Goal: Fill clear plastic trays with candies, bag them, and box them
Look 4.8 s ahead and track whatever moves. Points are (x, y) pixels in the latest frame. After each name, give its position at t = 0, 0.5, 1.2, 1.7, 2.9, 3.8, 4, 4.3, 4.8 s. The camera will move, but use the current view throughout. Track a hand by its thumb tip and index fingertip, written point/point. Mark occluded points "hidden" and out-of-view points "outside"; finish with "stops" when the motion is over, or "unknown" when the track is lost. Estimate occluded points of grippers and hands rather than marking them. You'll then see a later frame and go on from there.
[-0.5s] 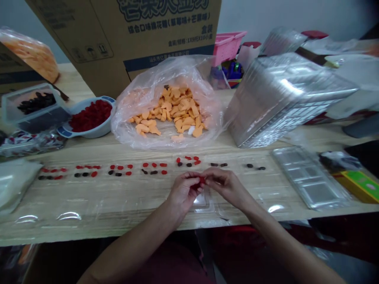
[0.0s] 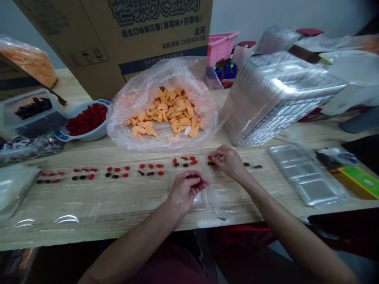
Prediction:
handful of red candies: (198, 181) (201, 185) (204, 184) (210, 187) (212, 188) (232, 184) (231, 184) (232, 183) (238, 189)
red gummy candy: hidden (206, 178) (216, 165) (221, 158) stops
red gummy candy: hidden hidden hidden (222, 175) (230, 159) stops
left hand: (202, 180)/(201, 174) (205, 172)/(205, 175) (210, 177)/(206, 175) (213, 177)/(215, 178) (202, 169)/(217, 177) (233, 189)/(235, 180) (228, 183)/(235, 178) (225, 175)/(237, 177) (242, 185)/(245, 184)
right hand: (214, 157)/(213, 160) (209, 181)/(206, 180) (222, 157)/(221, 162) (226, 173)/(224, 175) (233, 164)/(230, 168) (251, 164)/(249, 163) (252, 158)/(247, 159) (248, 168)/(243, 166) (266, 165)/(265, 167)

